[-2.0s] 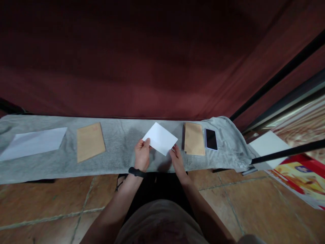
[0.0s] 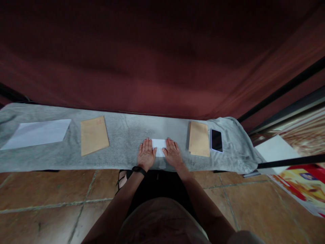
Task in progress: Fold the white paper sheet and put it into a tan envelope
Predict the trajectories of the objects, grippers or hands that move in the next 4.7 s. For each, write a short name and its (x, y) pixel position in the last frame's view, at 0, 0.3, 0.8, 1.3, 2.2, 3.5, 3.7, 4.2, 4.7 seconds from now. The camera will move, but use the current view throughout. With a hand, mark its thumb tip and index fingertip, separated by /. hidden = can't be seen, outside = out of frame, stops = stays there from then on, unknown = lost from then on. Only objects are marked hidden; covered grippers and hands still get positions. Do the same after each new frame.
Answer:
left hand: (155, 149)/(151, 141) (152, 149)/(147, 140) (166, 154)/(167, 146) (160, 150)/(159, 141) (162, 151)/(157, 141) (172, 152)/(172, 144) (170, 150)/(170, 142) (162, 148)/(159, 139) (156, 150)/(151, 140)
right hand: (164, 150)/(166, 141) (168, 150)/(170, 141) (169, 150)/(170, 141) (167, 150)/(168, 142) (166, 151)/(165, 143) (171, 163)/(168, 157) stops

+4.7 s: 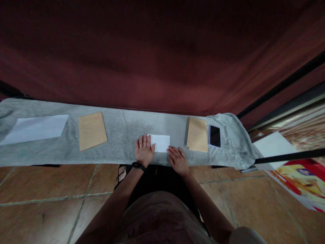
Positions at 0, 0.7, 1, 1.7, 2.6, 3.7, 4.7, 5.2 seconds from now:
left hand: (154, 145)/(149, 136) (155, 155)/(157, 145) (155, 155)/(157, 146) (157, 155)/(156, 144) (164, 146)/(160, 137) (155, 146)/(148, 136) (169, 150)/(170, 142) (151, 144)/(147, 136)
right hand: (170, 158)/(167, 151) (155, 154)/(155, 145) (155, 149)/(157, 139) (162, 147)/(165, 138) (168, 147)/(169, 139) (163, 148)/(164, 139) (165, 157)/(165, 149) (165, 157)/(165, 147)

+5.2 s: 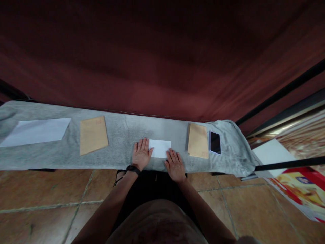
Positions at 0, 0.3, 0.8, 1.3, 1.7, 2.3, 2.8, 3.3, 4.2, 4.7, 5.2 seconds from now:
tan envelope: (94, 134) (93, 133) (103, 136) (135, 151) (139, 154) (149, 163) (153, 170) (155, 183) (157, 183) (154, 181) (137, 166)
left hand: (152, 149)/(148, 141) (97, 146)/(84, 144) (108, 148)/(104, 147) (143, 164)/(141, 165) (150, 168)/(150, 170) (155, 174)/(161, 154) (160, 180)/(165, 161) (158, 196)/(171, 181) (157, 193)/(171, 175) (152, 196)/(162, 175) (138, 172)/(146, 156)
right hand: (166, 162)/(167, 152) (166, 162)/(167, 152) (167, 161)/(167, 152) (152, 157)/(149, 156) (156, 156)/(155, 155) (168, 162)/(166, 161) (172, 169)/(167, 169) (159, 185)/(155, 174) (156, 191)/(157, 176) unknown

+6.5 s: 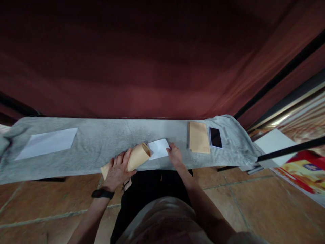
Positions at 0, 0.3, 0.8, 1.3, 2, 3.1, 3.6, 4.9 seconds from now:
folded white paper sheet: (158, 148) (162, 141) (159, 152) (160, 150) (162, 149) hidden hidden hidden
tan envelope: (126, 161) (127, 161) (127, 162) (134, 161) (143, 158) hidden (159, 141) (157, 140)
left hand: (133, 169)/(130, 150) (134, 169)/(130, 150) (134, 170)/(132, 150) (139, 169)/(139, 149) (148, 167)/(149, 147) (151, 154)/(144, 146) (158, 154)/(152, 146) (165, 148)/(166, 140)
right hand: (168, 150)/(168, 148) (172, 144)/(173, 145) (169, 151)/(169, 154) unknown

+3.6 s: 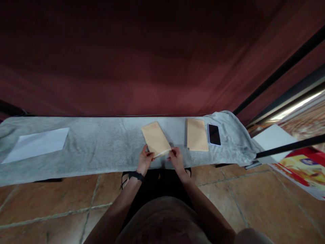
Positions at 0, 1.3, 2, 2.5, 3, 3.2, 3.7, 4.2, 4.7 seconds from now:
left hand: (155, 153)/(149, 144) (162, 147)/(163, 138) (160, 162)/(165, 153) (158, 160)/(163, 155) (156, 158)/(160, 156) (155, 158)/(160, 155) (152, 160)/(158, 155) (153, 161)/(159, 157) (155, 160)/(158, 157)
right hand: (170, 151)/(169, 149) (168, 151)/(163, 148) (150, 136)/(147, 130) (155, 147)/(151, 140) (161, 155)/(156, 149) (160, 149)/(156, 145) (156, 139)/(154, 132) (154, 147)/(148, 143) (151, 138)/(149, 131)

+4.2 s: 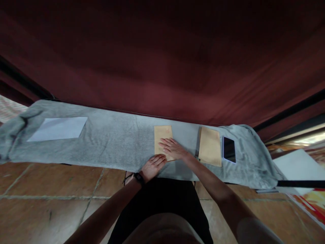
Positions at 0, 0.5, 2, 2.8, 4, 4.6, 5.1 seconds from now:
left hand: (162, 165)/(168, 162) (164, 165)/(167, 162) (170, 148)/(172, 140) (165, 160)/(168, 154) (166, 164)/(167, 153) (171, 142)/(171, 135) (159, 158)/(155, 146)
right hand: (164, 151)/(159, 145) (162, 141)/(161, 133) (172, 167)/(168, 162) (173, 160)/(169, 159) (167, 169)/(166, 160) (167, 169)/(166, 159) (166, 167)/(165, 157)

